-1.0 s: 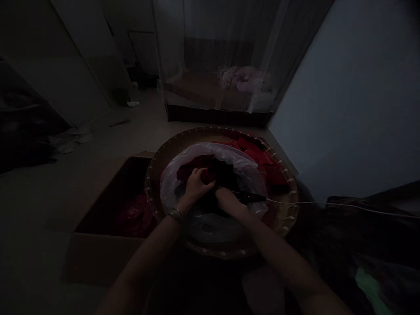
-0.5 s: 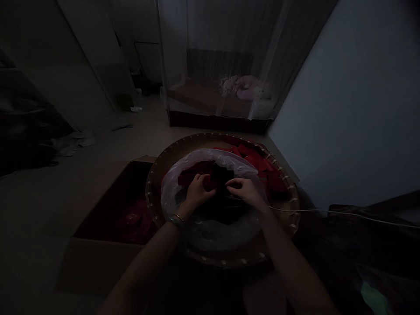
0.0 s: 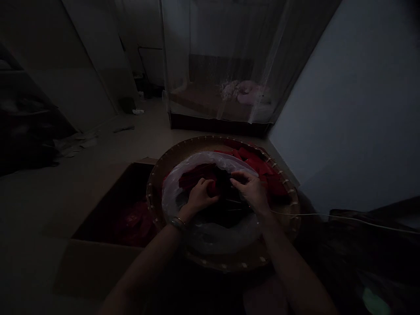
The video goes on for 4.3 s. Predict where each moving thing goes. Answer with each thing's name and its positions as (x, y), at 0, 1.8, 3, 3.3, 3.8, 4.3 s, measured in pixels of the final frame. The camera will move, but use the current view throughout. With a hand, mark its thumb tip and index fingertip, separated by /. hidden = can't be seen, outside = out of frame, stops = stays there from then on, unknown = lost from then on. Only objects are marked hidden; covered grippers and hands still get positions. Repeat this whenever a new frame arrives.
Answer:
red foil packet: (211, 187) (228, 188) (224, 201) (219, 187) (215, 183) (223, 196)
corded handheld heat sealer: (244, 207) (244, 207) (244, 207) (244, 207) (245, 202) (251, 192)
left hand: (217, 196)/(215, 182) (222, 200)/(219, 202) (225, 201)/(227, 205) (223, 197)/(222, 194) (221, 194)/(219, 187) (226, 208)/(227, 200)

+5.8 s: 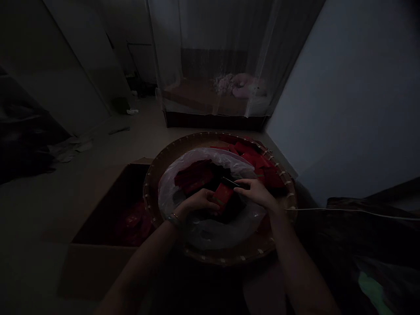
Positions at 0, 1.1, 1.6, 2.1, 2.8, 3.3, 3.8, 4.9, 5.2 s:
red foil packet: (222, 197) (222, 184) (226, 196) hidden hidden hidden hidden hidden hidden
red foil packet: hidden hidden hidden hidden (197, 175) (218, 188) (216, 190) (220, 187) (221, 186)
corded handheld heat sealer: (242, 189) (242, 200) (244, 205) stops
left hand: (222, 209)/(222, 204) (219, 197)/(218, 193) (222, 208)/(222, 203) unknown
right hand: (236, 188)/(233, 182) (237, 204)/(233, 189) (231, 179)/(234, 186) unknown

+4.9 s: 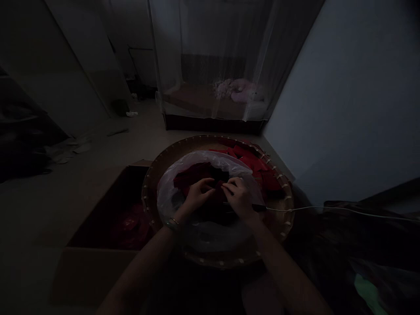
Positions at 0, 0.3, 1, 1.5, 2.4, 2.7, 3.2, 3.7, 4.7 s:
red foil packet: (219, 190) (220, 188) (220, 187) (222, 190) (207, 186) (208, 185) (207, 184) (206, 183) (204, 181)
left hand: (215, 190)/(214, 182) (212, 189)/(213, 188) (211, 188)/(211, 183) (217, 198)/(218, 179) (210, 192)/(210, 180) (209, 191)/(210, 179) (209, 190)/(209, 179) (208, 189)/(208, 178) (206, 186)/(204, 176)
right hand: (224, 186)/(221, 187) (225, 186)/(226, 189) (227, 184)/(222, 185) (225, 183)/(216, 188) (222, 191)/(215, 184) (222, 192)/(216, 186) (222, 192)/(216, 184) (220, 191)/(215, 185) (223, 176)/(221, 173)

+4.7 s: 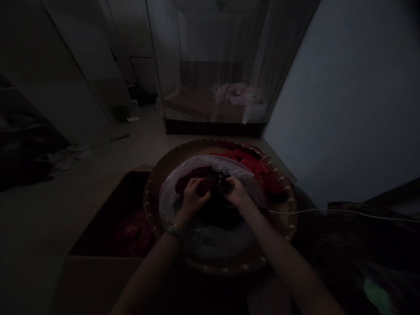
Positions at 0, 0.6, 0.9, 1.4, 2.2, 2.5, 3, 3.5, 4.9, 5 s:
red foil packet: (205, 186) (210, 190) (211, 192) (210, 192) (212, 193) (213, 195) (212, 194) (210, 192) (220, 191) (221, 194)
left hand: (208, 190)/(206, 180) (213, 197)/(213, 185) (215, 198)/(215, 186) (215, 198)/(214, 186) (214, 201)/(216, 188) (217, 202)/(217, 187) (216, 201)/(217, 187) (215, 200)/(215, 185) (220, 202)/(219, 196) (221, 207)/(221, 197)
right hand: (225, 180)/(223, 176) (241, 173)/(236, 171) (243, 169)/(231, 169) (234, 171)/(221, 170) (222, 180)/(219, 171) (230, 176)/(227, 169) (235, 172)/(227, 172) (231, 176)/(227, 173) (225, 186)/(224, 187) (224, 189)/(225, 193)

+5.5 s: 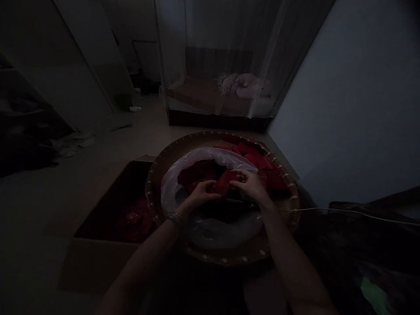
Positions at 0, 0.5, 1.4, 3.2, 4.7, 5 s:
red foil packet: (225, 183) (224, 187) (224, 189) (224, 189) (227, 196) (227, 195)
left hand: (223, 198)/(222, 187) (223, 197)/(224, 192) (224, 201)/(224, 196) (223, 201)/(224, 193) (223, 206)/(225, 199) (223, 206)/(225, 198)
right hand: (230, 181)/(230, 172) (228, 185)/(226, 176) (234, 182)/(227, 182) (231, 181)/(229, 177) (228, 203)/(221, 199) (230, 196)/(224, 194)

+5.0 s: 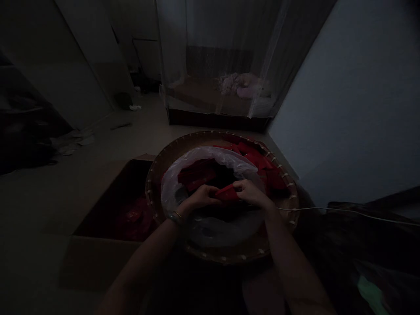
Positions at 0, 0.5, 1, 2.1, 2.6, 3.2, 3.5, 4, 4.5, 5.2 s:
red foil packet: (227, 194) (226, 192) (224, 191) (226, 194) (224, 190) (226, 190) (217, 181) (222, 184) (227, 199) (227, 198)
corded handheld heat sealer: (245, 204) (245, 204) (245, 204) (245, 204) (245, 204) (245, 204) (245, 204) (253, 197) (253, 193) (251, 192)
left hand: (223, 205)/(225, 198) (222, 203)/(224, 194) (222, 202)/(223, 193) (222, 203)/(223, 195) (223, 204)/(224, 192) (223, 208)/(224, 200) (220, 196)/(218, 187) (220, 200)/(222, 191) (225, 212)/(229, 203) (223, 212)/(227, 206)
right hand: (230, 195)/(224, 193) (233, 187)/(228, 187) (234, 184)/(230, 182) (230, 188)/(226, 193) (231, 182)/(231, 181) (236, 173)/(233, 175) (241, 214)/(235, 197) (244, 201)/(241, 191) (238, 191)/(237, 185) (239, 189)/(237, 183)

